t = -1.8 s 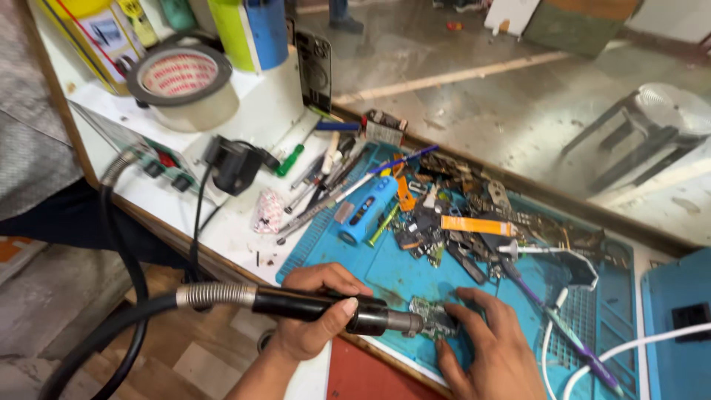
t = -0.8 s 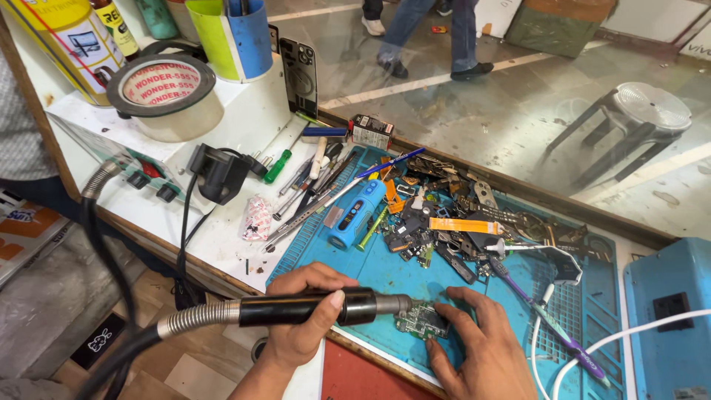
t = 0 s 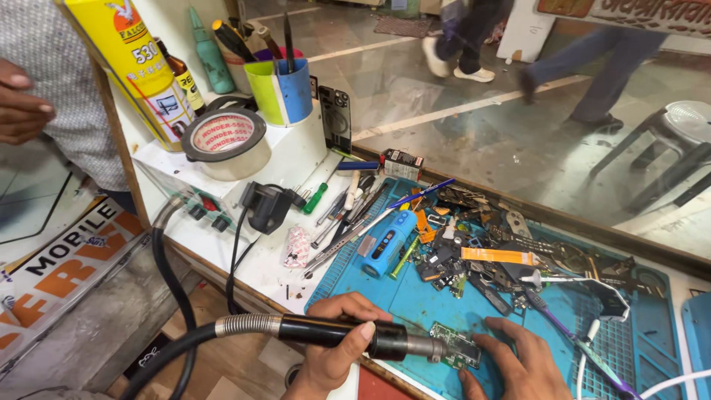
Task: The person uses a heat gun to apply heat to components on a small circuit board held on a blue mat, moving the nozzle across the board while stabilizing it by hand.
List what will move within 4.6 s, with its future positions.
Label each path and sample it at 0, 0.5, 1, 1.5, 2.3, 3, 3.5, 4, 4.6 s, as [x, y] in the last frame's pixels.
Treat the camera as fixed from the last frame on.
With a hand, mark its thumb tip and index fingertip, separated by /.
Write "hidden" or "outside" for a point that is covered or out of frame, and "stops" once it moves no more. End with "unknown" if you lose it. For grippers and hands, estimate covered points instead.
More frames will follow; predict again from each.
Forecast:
right hand: [467, 376]/[479, 338] [482, 369]/[482, 339] [482, 377]/[483, 340] [481, 376]/[484, 342] [477, 372]/[481, 336] [476, 372]/[481, 337] [465, 376]/[477, 336] [473, 376]/[479, 332] [474, 378]/[479, 335]

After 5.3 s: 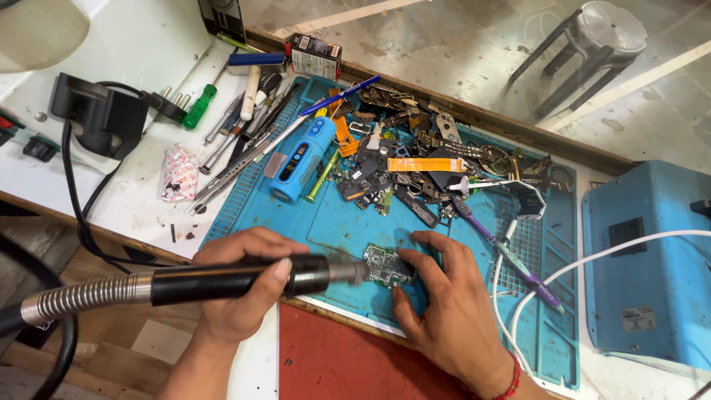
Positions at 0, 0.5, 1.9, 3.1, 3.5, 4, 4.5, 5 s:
black hot air gun with hose: [251, 279] [250, 281] [247, 279] [254, 285] [258, 283] [259, 279] [264, 291] [260, 289]
left hand: [287, 262]/[284, 253] [284, 262]/[281, 252] [281, 266]/[280, 256] [292, 275]/[289, 263] [292, 273]/[287, 257] [294, 269]/[291, 255] [298, 281]/[296, 261] [294, 277]/[292, 262]

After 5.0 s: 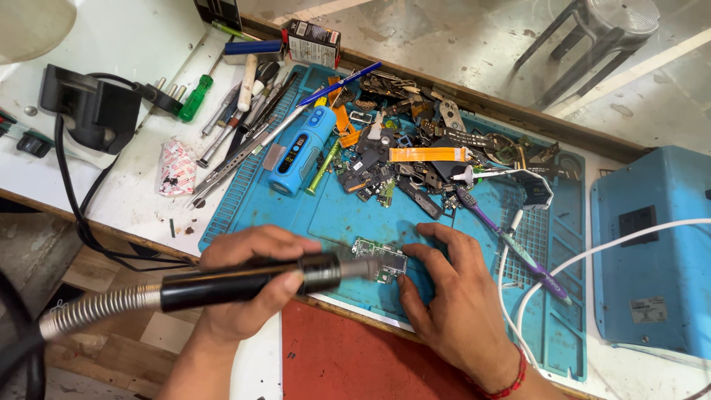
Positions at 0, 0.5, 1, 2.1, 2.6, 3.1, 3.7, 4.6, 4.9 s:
black hot air gun with hose: [261, 281] [257, 277] [246, 276] [252, 286] [252, 288] [258, 283] [247, 271] [247, 275] [245, 279]
small green circuit board: [380, 261] [384, 259] [392, 261] stops
left hand: [296, 269]/[293, 254] [293, 263]/[290, 253] [281, 260]/[282, 250] [286, 266]/[285, 254] [286, 269]/[286, 256] [292, 264]/[288, 250] [284, 260]/[283, 248] stops

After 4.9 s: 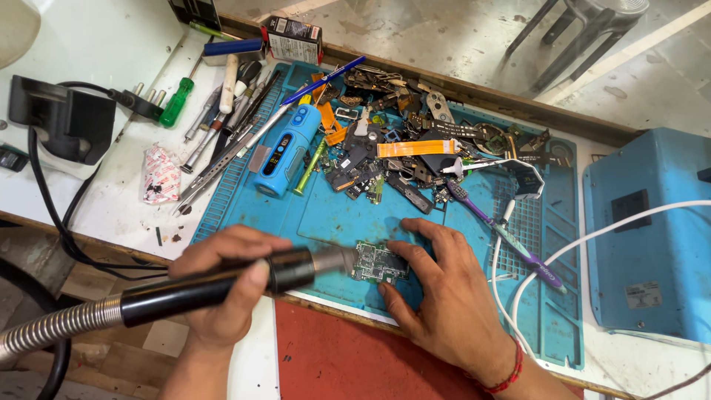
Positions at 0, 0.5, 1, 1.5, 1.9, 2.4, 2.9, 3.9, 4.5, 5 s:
black hot air gun with hose: [229, 286] [240, 295] [242, 292] [227, 274] [237, 288] [238, 284] [243, 286] [245, 287] [236, 283] [232, 288]

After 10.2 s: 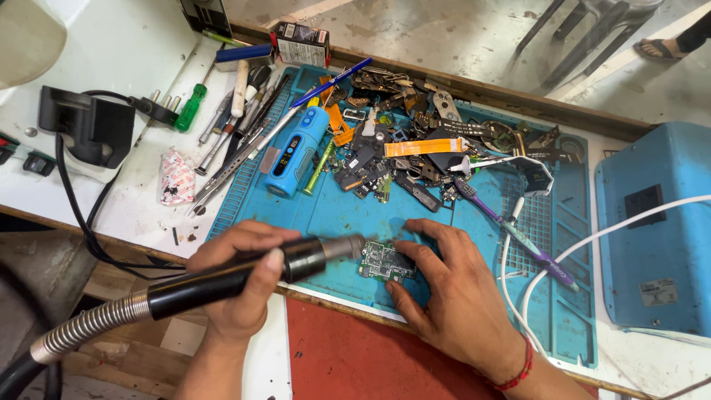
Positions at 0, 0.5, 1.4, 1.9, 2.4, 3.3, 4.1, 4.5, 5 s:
black hot air gun with hose: [247, 277] [248, 276] [252, 289] [248, 278] [245, 272] [261, 286] [248, 287] [245, 295] [249, 286]
left hand: [278, 263]/[279, 252] [275, 263]/[278, 252] [282, 277]/[284, 266] [278, 258]/[278, 251] [280, 254]/[279, 247] [282, 268]/[282, 257] [279, 271]/[277, 259] [276, 278]/[277, 263] [281, 273]/[280, 259]

